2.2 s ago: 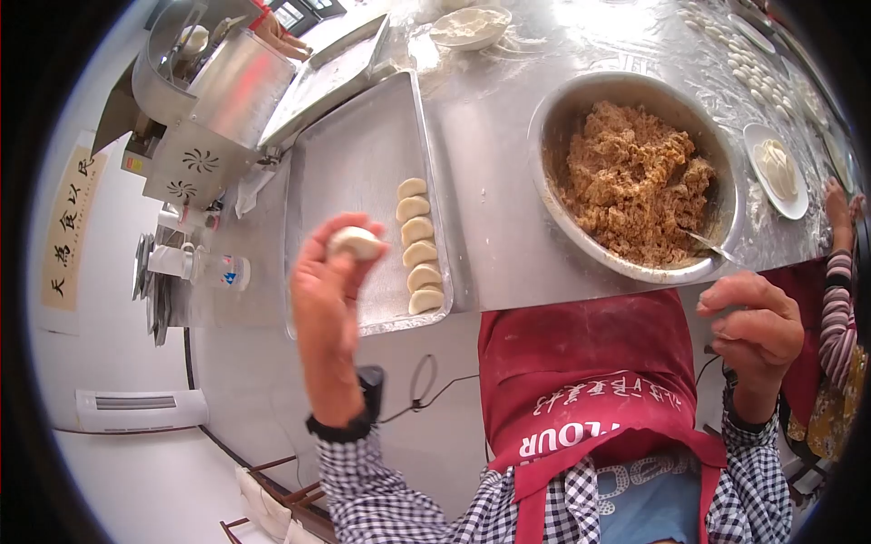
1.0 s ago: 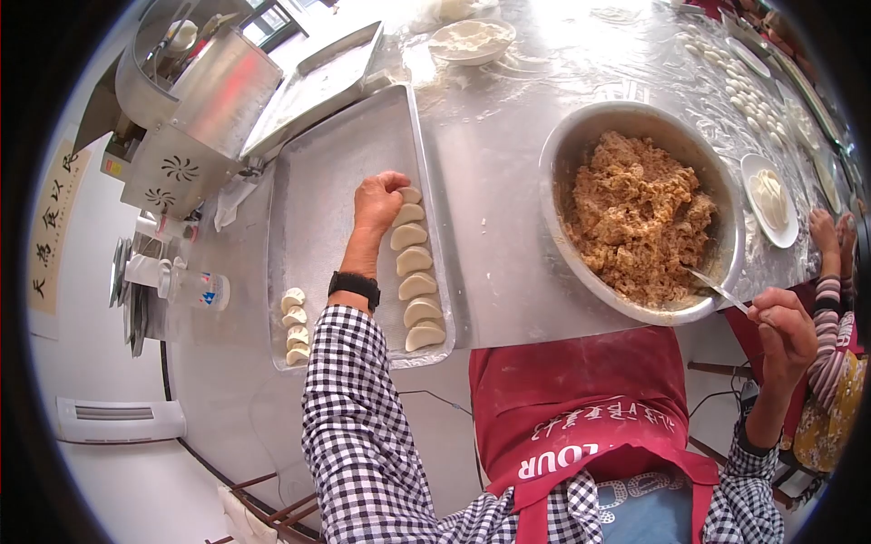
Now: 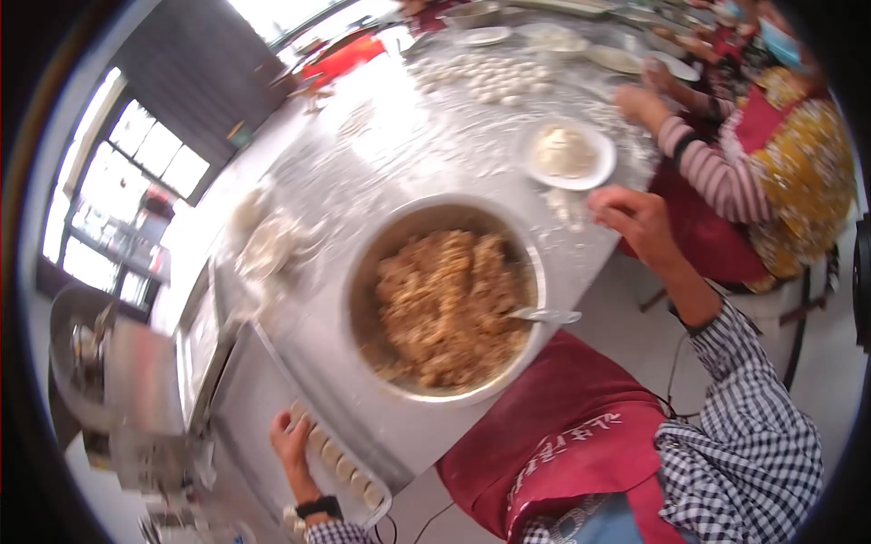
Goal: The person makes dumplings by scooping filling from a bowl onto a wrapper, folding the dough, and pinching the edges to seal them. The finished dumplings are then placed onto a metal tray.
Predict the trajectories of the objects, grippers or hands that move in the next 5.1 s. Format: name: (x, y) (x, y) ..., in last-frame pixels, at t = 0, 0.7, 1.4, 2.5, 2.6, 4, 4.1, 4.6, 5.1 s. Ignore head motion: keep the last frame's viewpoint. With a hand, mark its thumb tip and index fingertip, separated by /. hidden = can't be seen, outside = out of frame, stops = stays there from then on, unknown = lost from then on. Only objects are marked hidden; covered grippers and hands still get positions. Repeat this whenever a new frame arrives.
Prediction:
round dumpling wrapper: hidden (557, 145) (448, 378) (463, 450) (462, 452) (451, 430) (453, 430) (439, 446) (452, 434)
flat metal filling spatula: (544, 316) (544, 316) hidden (523, 294) (521, 299) (480, 427) (485, 427) (504, 357) (503, 361)
left hand: (305, 419)/(292, 412) (326, 486)/(318, 468) (409, 418)/(418, 366) (449, 441)/(450, 428) (449, 443)/(448, 429) (414, 437)/(438, 404) (416, 437)/(440, 405) (406, 452)/(418, 426) (419, 440)/(432, 413)
right hand: (601, 212)/(598, 214) (563, 142)/(570, 135) (495, 333)/(464, 313) (526, 297)/(519, 292) (524, 305)/(517, 299) (538, 444)/(525, 438) (543, 442)/(529, 438) (512, 362)/(502, 356) (518, 342)/(506, 340)

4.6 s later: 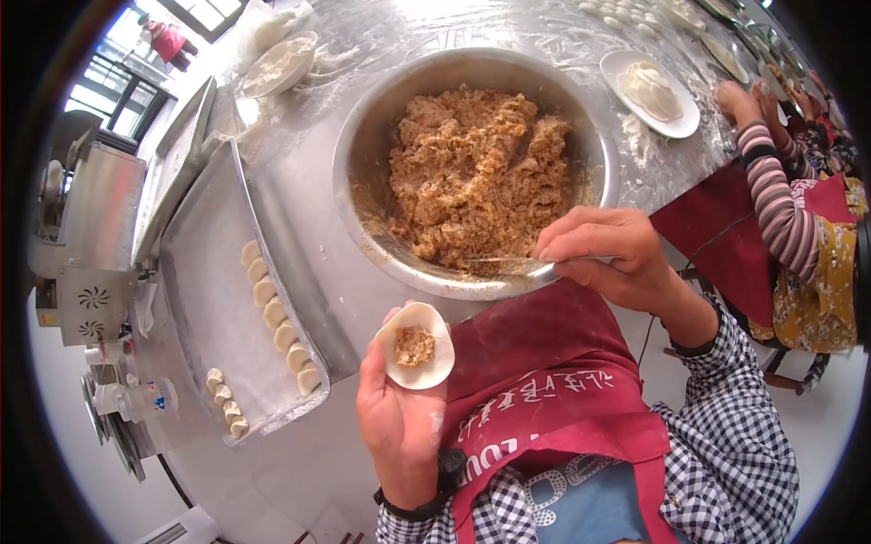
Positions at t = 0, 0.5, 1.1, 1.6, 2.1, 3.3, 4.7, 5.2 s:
round dumpling wrapper: (415, 345) (436, 335) (430, 343) (441, 358) (424, 354) (444, 351) (475, 341) (485, 359)
flat metal filling spatula: (538, 260) (540, 263) (485, 351) (496, 329) (548, 274) (544, 282) (587, 241) (587, 241)
left hand: (370, 342)/(395, 310) (392, 330)/(419, 299) (383, 338)/(413, 303) (392, 342)/(419, 330) (377, 339)/(397, 321) (400, 340)/(423, 311) (431, 324)/(467, 290) (495, 368)/(493, 305)
right hand: (558, 268)/(554, 255) (586, 245)/(574, 235) (558, 371)/(552, 360) (562, 302)/(546, 298) (618, 261)/(608, 258) (604, 261)/(593, 254) (540, 381)/(524, 365) (508, 358)/(521, 342)

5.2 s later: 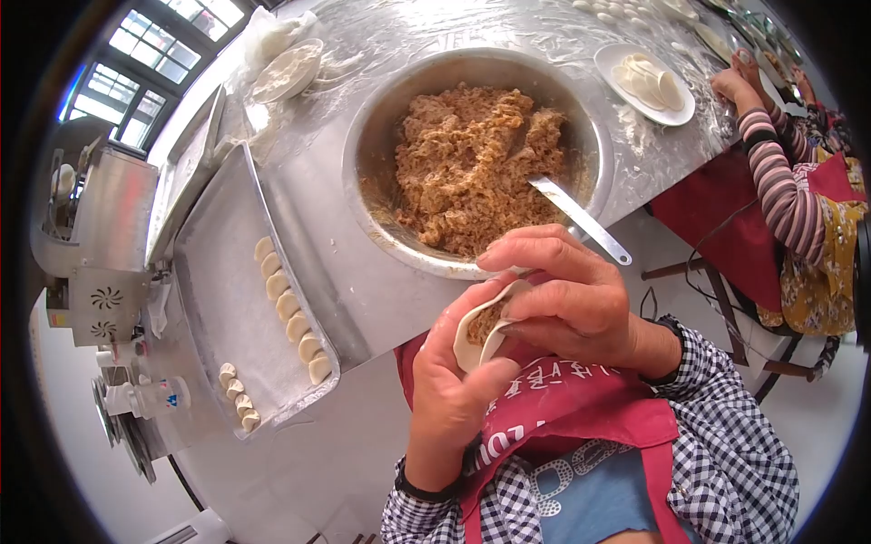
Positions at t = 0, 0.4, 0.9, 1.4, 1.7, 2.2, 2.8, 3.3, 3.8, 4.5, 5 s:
round dumpling wrapper: (485, 328) (460, 326) (463, 322) (469, 324) (466, 330) (462, 335) (466, 344) (467, 328) (483, 329) (481, 332) (473, 324)
left hand: (493, 335)/(491, 278) (491, 338)/(461, 285) (485, 347)/(449, 294) (501, 329)/(457, 283) (495, 331)/(457, 293) (500, 337)/(452, 289) (497, 341)/(458, 294) (491, 331)/(460, 286) (496, 336)/(470, 288) stops
right hand: (506, 327)/(517, 309) (493, 315)/(499, 290) (493, 328)/(502, 290) (495, 320)/(506, 296) (497, 328)/(502, 301) (488, 334)/(498, 315) (490, 341)/(497, 316) (489, 334)/(501, 318) (485, 330)/(495, 310) (488, 338)/(491, 306) (490, 329)/(494, 314)

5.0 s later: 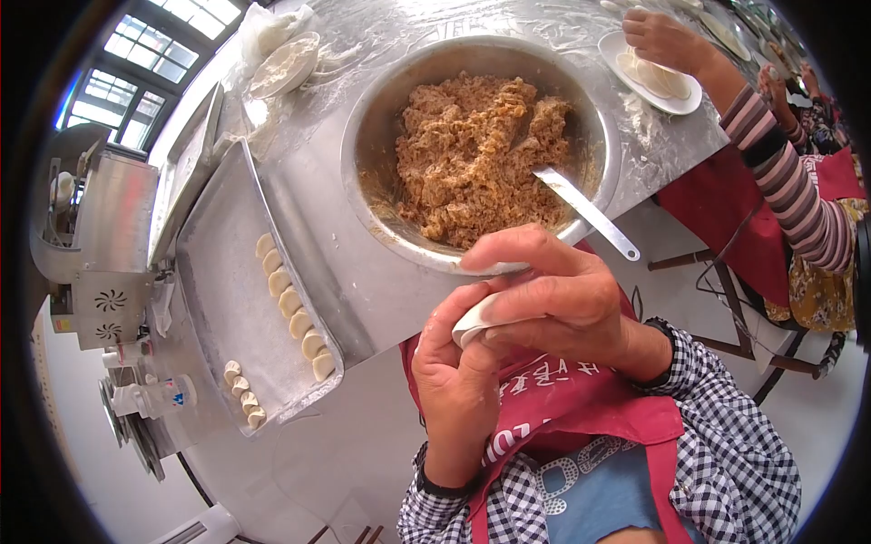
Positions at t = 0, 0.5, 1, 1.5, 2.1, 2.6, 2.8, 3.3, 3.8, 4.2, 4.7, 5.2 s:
round dumpling wrapper: (476, 324) (491, 330) (479, 314) (492, 322) (482, 317) (487, 322) (489, 315) (502, 320) (496, 318) (493, 325) (511, 321) (518, 324)
left hand: (494, 333)/(477, 281) (506, 331)/(482, 275) (483, 325)/(470, 273) (500, 323)/(471, 275) (492, 320)/(478, 277) (495, 324)/(467, 276) (490, 321)/(477, 279) (497, 334)/(478, 277) (490, 333)/(494, 281) (469, 326)/(497, 284) (445, 324)/(499, 290) (444, 325)/(502, 288)
right hand: (493, 329)/(498, 315) (496, 329)/(500, 316) (494, 324)/(494, 310) (491, 319)/(495, 305) (498, 320)/(500, 308) (500, 319)/(500, 306) (499, 308)/(501, 296) (494, 332)/(494, 315) (497, 325)/(504, 310) (497, 339)/(498, 321) (496, 333)/(505, 320) (497, 344)/(505, 326)

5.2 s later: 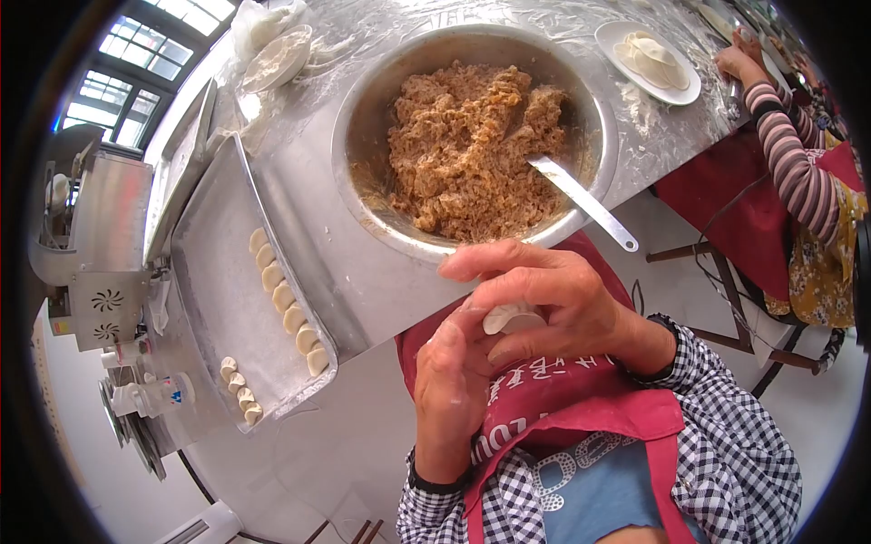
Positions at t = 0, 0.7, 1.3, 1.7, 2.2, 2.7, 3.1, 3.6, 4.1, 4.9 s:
round dumpling wrapper: (510, 320) (491, 329) (484, 325) (487, 317) (484, 320) (479, 337) (473, 339) (477, 333) (474, 337) (484, 338)
left hand: (433, 321)/(495, 282) (437, 318)/(495, 282) (460, 315)/(478, 275) (450, 316)/(474, 273) (453, 314)/(479, 269) (452, 309)/(478, 268) (448, 311)/(480, 270) (440, 308)/(478, 273) (444, 311)/(481, 280) (431, 307)/(495, 280)
right hand: (489, 340)/(496, 322) (495, 348)/(490, 324) (492, 328)/(489, 317) (492, 326)/(493, 320) (493, 330)/(499, 323) (483, 337)/(479, 315) (476, 342)/(469, 308) (478, 339)/(471, 303) (483, 340)/(481, 319) (490, 347)/(493, 331)

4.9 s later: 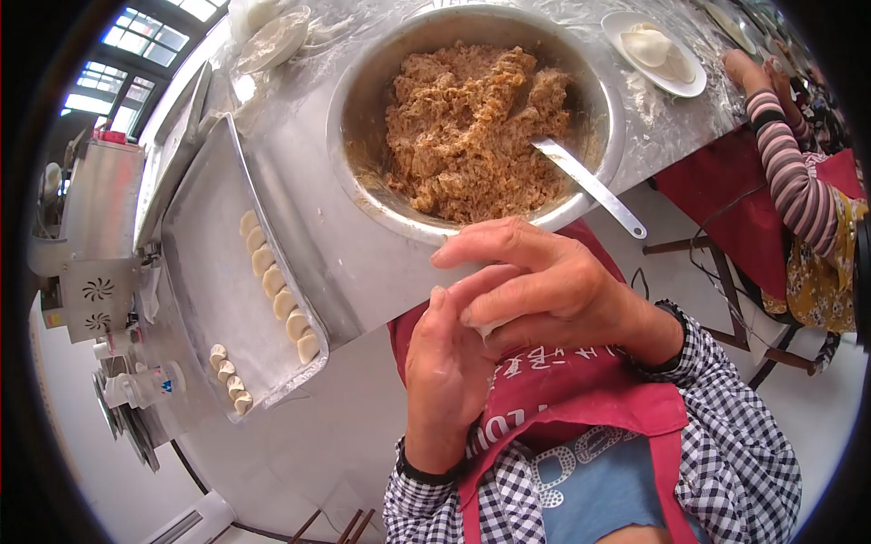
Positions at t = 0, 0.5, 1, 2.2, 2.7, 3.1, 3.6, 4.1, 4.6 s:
round dumpling wrapper: (487, 324) (492, 306) hidden (564, 360) (555, 347) (558, 331) (577, 361) hidden hidden
left hand: (430, 289)/(498, 262) (433, 282)/(501, 257) (450, 292)/(503, 257) (543, 360)/(567, 308) (512, 338)/(556, 309) (514, 315)/(560, 293) (509, 330)/(576, 321) (423, 310)/(471, 292) (429, 300)/(479, 283)
right hand: (493, 333)/(497, 315) (499, 332)/(503, 315) (504, 345)/(527, 329) unknown

